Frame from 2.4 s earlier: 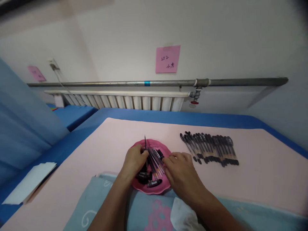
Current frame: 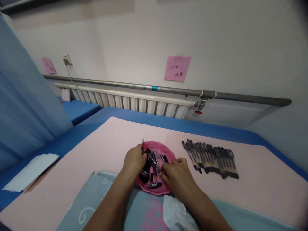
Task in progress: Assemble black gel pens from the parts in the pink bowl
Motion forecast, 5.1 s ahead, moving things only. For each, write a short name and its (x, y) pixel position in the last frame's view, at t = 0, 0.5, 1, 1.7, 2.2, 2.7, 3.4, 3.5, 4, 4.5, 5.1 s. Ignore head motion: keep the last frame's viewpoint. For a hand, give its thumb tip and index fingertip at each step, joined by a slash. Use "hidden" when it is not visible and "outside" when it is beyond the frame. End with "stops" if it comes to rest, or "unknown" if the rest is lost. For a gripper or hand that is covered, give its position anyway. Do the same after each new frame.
thin black ink refill: (143, 146) (142, 137) (115, 129) (142, 140) (145, 145) (145, 146) (145, 147) (144, 147) hidden hidden hidden
clear pen barrel: (156, 164) (154, 159) (154, 155) hidden hidden hidden hidden hidden hidden hidden hidden
left hand: (145, 154)/(145, 152) (146, 143)/(144, 148) (125, 131)/(123, 137) (142, 148)/(142, 150) (144, 151)/(144, 150) (145, 153)/(145, 151) (144, 156)/(145, 153) (144, 158)/(145, 154) (152, 160)/(154, 161) (154, 161)/(153, 163) (157, 163)/(157, 166)
right hand: (164, 170)/(164, 176) (163, 169)/(156, 167) (168, 166)/(164, 169) (168, 165)/(164, 167) (162, 167)/(159, 170) (159, 171)/(156, 175) (159, 171)/(154, 172) (159, 171)/(155, 172) (160, 168)/(159, 173) stops

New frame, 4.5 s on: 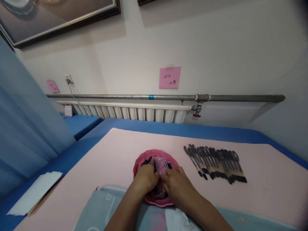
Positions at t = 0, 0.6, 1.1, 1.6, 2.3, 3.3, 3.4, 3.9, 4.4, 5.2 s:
left hand: (157, 171)/(156, 173) (160, 173)/(160, 176) (164, 166)/(158, 170) (166, 162)/(163, 172) (163, 159)/(158, 169) (141, 146)/(140, 149) (130, 143)/(129, 146) (148, 156)/(149, 155) stops
right hand: (163, 180)/(162, 183) (164, 180)/(162, 183) (169, 178)/(162, 180) (167, 176)/(163, 177) (164, 180)/(163, 184) (164, 181)/(164, 185) (168, 179)/(169, 185) (178, 175)/(170, 164) (175, 173)/(172, 173) (169, 180)/(166, 181)

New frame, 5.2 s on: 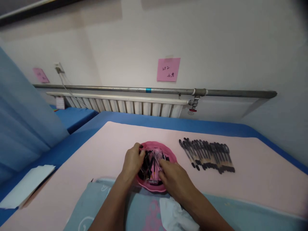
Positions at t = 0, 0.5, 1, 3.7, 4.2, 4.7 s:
left hand: (143, 150)/(144, 149) (143, 149)/(145, 145) (136, 144)/(136, 141) (167, 171)/(173, 168) unknown
right hand: (164, 171)/(161, 172) (165, 160)/(164, 165) (185, 157)/(181, 154) (223, 217)/(212, 215) unknown

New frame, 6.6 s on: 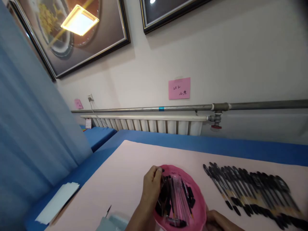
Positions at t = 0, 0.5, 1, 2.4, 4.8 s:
left hand: (161, 167)/(162, 176) (163, 169)/(165, 177) (158, 166)/(160, 173) (172, 198)/(171, 204) (173, 176)/(171, 177)

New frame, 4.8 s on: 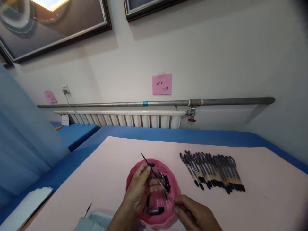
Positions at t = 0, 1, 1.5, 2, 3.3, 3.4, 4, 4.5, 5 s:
clear gel pen body: (166, 192) (167, 187) (181, 190) (188, 190) (187, 190) (184, 196) (172, 194) (175, 197) (181, 204)
black pen tip cone: hidden hidden hidden hidden hidden (159, 175) (160, 173) (164, 179) (171, 184)
left hand: (153, 165)/(151, 167) (162, 173)/(161, 175) (158, 172)/(159, 174) (150, 167)/(146, 175) (168, 185)/(167, 187) (163, 175)/(161, 176) (162, 172)/(159, 170) (165, 177)/(163, 175) (173, 185)/(170, 184)

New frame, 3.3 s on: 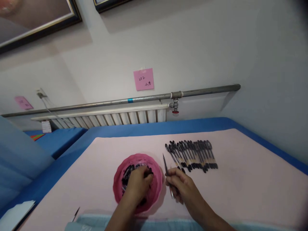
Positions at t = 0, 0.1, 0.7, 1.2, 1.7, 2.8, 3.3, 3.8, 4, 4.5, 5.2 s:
clear gel pen body: (168, 176) (165, 181) (154, 182) (157, 184) (162, 189) (164, 183) (166, 181) (166, 182) (167, 180) (165, 181) (163, 181)
black pen tip cone: hidden (143, 167) (144, 165) (148, 170) (153, 174) (158, 167) (160, 164) (160, 164) (161, 164) (160, 165) (158, 168)
left hand: (153, 175)/(151, 177) (147, 166)/(146, 168) (144, 165)/(143, 163) (148, 168)/(147, 167) (155, 174)/(153, 173) (143, 163)/(142, 166) (142, 166)/(145, 168) (148, 172)/(152, 172) (149, 174)/(153, 174) (151, 177)/(155, 176) (149, 165)/(149, 165)
right hand: (168, 178)/(168, 180) (165, 184)/(164, 186) (160, 194)/(160, 198) (160, 195)/(159, 197) (162, 191)/(161, 193) (163, 181)/(163, 187) (165, 179)/(166, 183) (167, 182)/(167, 183) (166, 182)/(167, 184) (165, 180)/(167, 184) (163, 183)/(163, 187)

